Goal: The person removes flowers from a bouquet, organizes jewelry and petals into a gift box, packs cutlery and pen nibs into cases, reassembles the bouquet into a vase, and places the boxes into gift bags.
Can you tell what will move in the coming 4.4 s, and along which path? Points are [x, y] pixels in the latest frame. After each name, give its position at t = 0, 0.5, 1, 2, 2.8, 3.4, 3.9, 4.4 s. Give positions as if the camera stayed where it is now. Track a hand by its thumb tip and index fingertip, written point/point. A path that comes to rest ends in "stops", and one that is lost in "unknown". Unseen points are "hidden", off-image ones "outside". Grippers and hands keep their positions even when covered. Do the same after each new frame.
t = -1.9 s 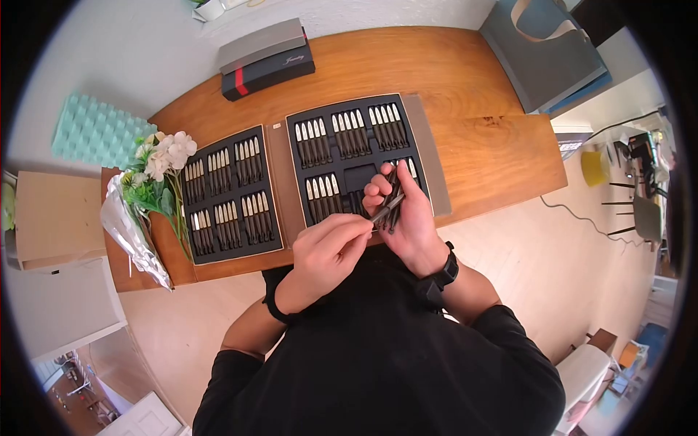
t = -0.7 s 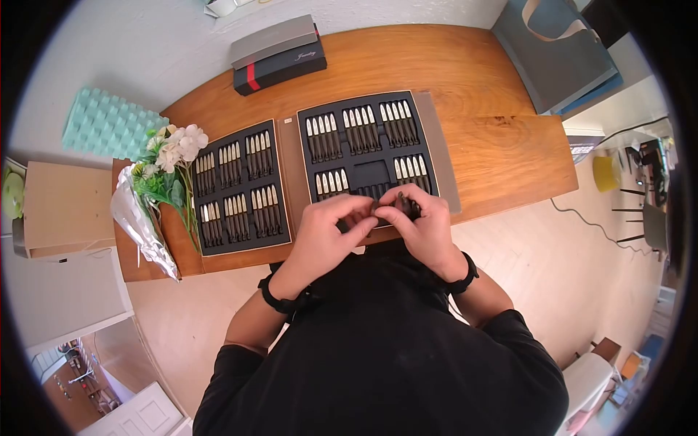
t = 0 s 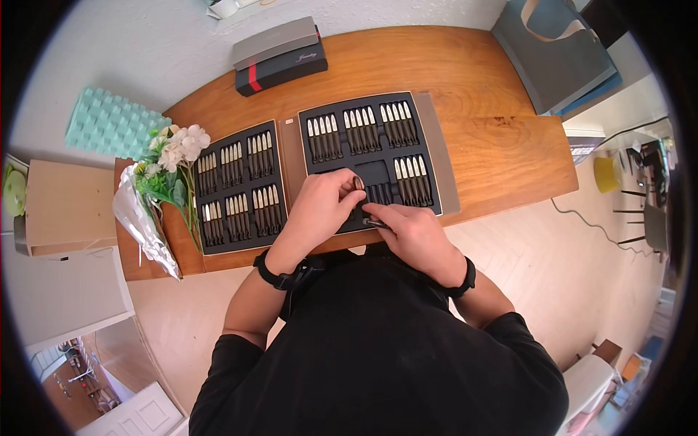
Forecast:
dark pen-shaped stick with pale tip: hidden hidden hidden [364, 202] [364, 186] stops
left hand: [361, 194]/[358, 190] [358, 194]/[355, 172] [358, 198]/[358, 176] [345, 202]/[347, 196] [366, 190]/[363, 188] [365, 190]/[356, 176] [365, 191]/[362, 172] [365, 192]/[362, 174]
right hand: [379, 223]/[369, 206] [376, 226]/[367, 210] [375, 225]/[368, 211] [383, 214]/[386, 206] [389, 202]/[388, 188] [392, 221]/[374, 203] stops

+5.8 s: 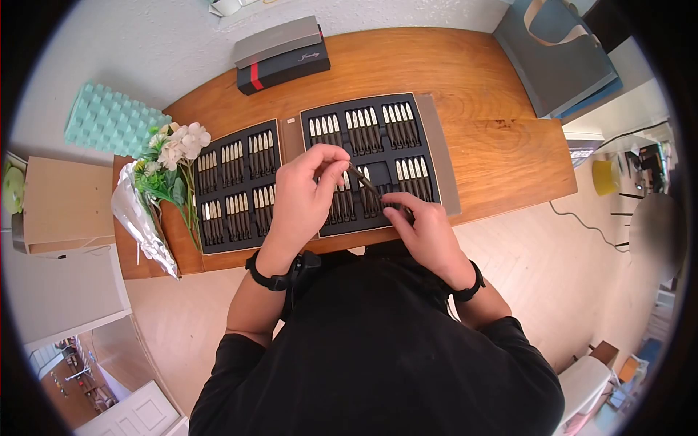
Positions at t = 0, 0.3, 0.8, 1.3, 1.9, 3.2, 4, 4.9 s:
dark pen-shaped stick with pale tip: [364, 180] [373, 191] stops
dark pen-shaped stick with pale tip: hidden hidden hidden hidden hidden [382, 201] [381, 190] [384, 185]
left hand: [344, 161]/[347, 159] [368, 172]/[367, 167] [375, 180]/[374, 164] [370, 191]/[368, 175] [367, 198]/[365, 181] [364, 188]/[364, 186] [382, 174]/[380, 168] [371, 199]/[383, 182]

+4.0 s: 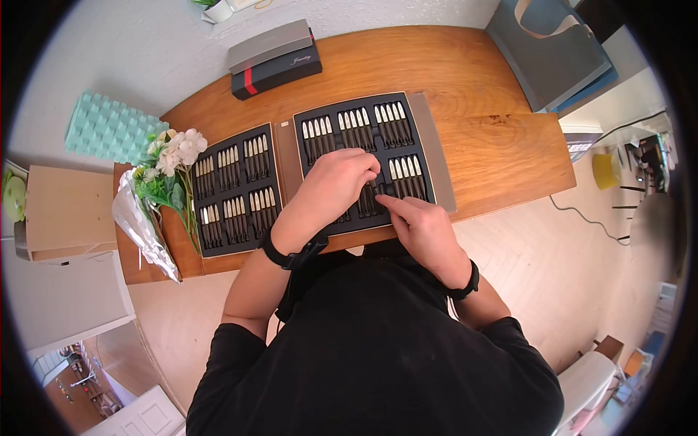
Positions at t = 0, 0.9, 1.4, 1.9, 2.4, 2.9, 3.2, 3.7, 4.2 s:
left hand: [374, 174]/[372, 168] [364, 199]/[376, 182] [361, 201]/[374, 183] [361, 198]/[375, 181] [384, 223]/[384, 207] [354, 194]/[352, 190] [353, 185]/[357, 180] [370, 163]/[372, 158] [381, 177]/[381, 161]
right hand: [394, 212]/[382, 197] [396, 217]/[381, 201] [396, 217]/[382, 202] [395, 216]/[381, 202] [386, 218]/[379, 187] [384, 209]/[386, 191] [386, 206]/[388, 196] [396, 201]/[396, 194] [393, 209]/[388, 198]

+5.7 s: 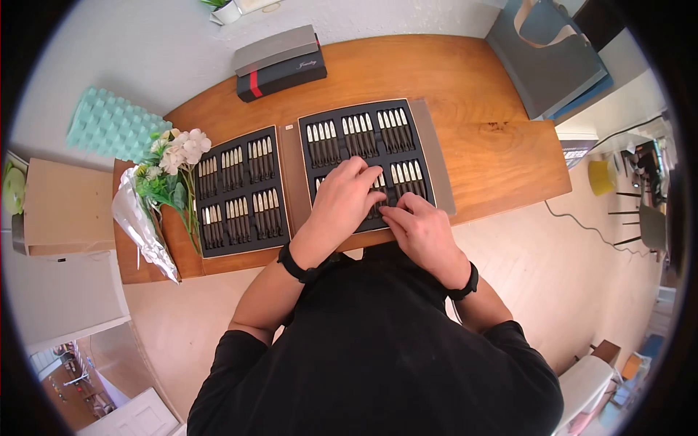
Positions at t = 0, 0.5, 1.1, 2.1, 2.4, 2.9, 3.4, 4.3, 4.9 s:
brown book-style gift box: [321, 180] [309, 180] [304, 182] [309, 182] [306, 181] [306, 181] [298, 182] [351, 174] [389, 127]
left hand: [379, 196]/[378, 171] [206, 218]/[196, 212] [200, 209]/[188, 204] [205, 180]/[191, 165] [198, 185]/[185, 171] [207, 189]/[208, 182] [182, 184]/[188, 174] [333, 280]/[344, 191] [358, 231]/[357, 184]
right hand: [390, 220]/[386, 211] [439, 172]/[446, 154] [438, 172]/[446, 156] [435, 159]/[445, 169] [439, 160]/[449, 172] [449, 161]/[439, 161] [463, 165]/[442, 152] [370, 309]/[403, 178] [446, 194]/[467, 138]

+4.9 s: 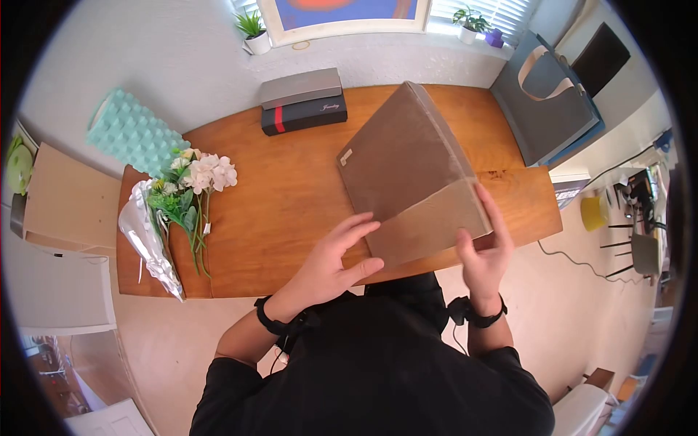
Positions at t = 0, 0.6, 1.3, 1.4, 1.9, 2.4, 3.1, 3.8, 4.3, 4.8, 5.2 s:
brown book-style gift box: [412, 174] [415, 185] [421, 197] [422, 198] [416, 191] [422, 187] [401, 124] [388, 118] stops
silver bouquet wrapper with white frill: [146, 237] [146, 237] [146, 237] [146, 237] [146, 237] [146, 237] [146, 237] [146, 237] [142, 230] [253, 173] [373, 179]
left hand: [380, 264]/[379, 223] [359, 214]/[357, 198] [372, 185]/[355, 156] [370, 194]/[353, 164] [423, 316]/[439, 274] [359, 241]/[361, 211] [371, 170]/[374, 162] [243, 235]/[227, 222] [171, 262]/[149, 267] [288, 265]/[220, 246] [320, 278]/[275, 238]
right hand: [457, 234]/[476, 186] [398, 270]/[384, 253] [441, 264]/[462, 239] [452, 254]/[474, 231] [462, 161]/[447, 137] [433, 263]/[440, 219] [450, 168]/[434, 136] [430, 235]/[439, 204] [340, 262]/[330, 229] [295, 292]/[290, 231] [397, 263]/[399, 251]

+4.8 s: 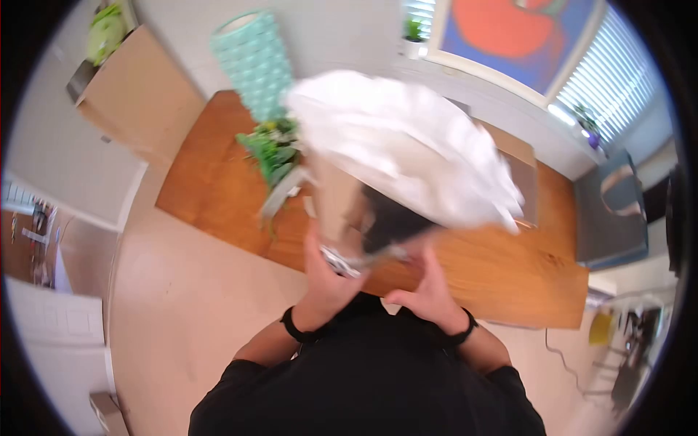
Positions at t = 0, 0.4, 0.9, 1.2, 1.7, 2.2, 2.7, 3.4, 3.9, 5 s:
silver bouquet wrapper with white frill: [393, 169] [481, 224] [429, 248] [414, 247] [415, 240] [415, 241] [419, 241] [425, 252] [417, 246] [425, 242]
green leafy sprig with small white flowers: [273, 153] [273, 153] [273, 153] [273, 153] [268, 153] [228, 150] [277, 213] [353, 225] [337, 190] [364, 231]
left hand: [373, 264]/[318, 217] [402, 289]/[390, 238] [409, 278]/[433, 268] [399, 250]/[408, 232] [274, 180]/[264, 181] [252, 179]/[248, 186] [350, 231]/[348, 217] [386, 266]/[394, 249] [361, 287]/[365, 258] [364, 270]/[375, 260]
right hand: [383, 293]/[400, 236] [466, 302]/[470, 291] [458, 296]/[456, 256] [442, 301]/[468, 247] [438, 292]/[474, 245] [439, 293]/[473, 245] [441, 295]/[478, 253] [443, 298]/[483, 256] [443, 295]/[483, 252] [438, 290]/[472, 248]

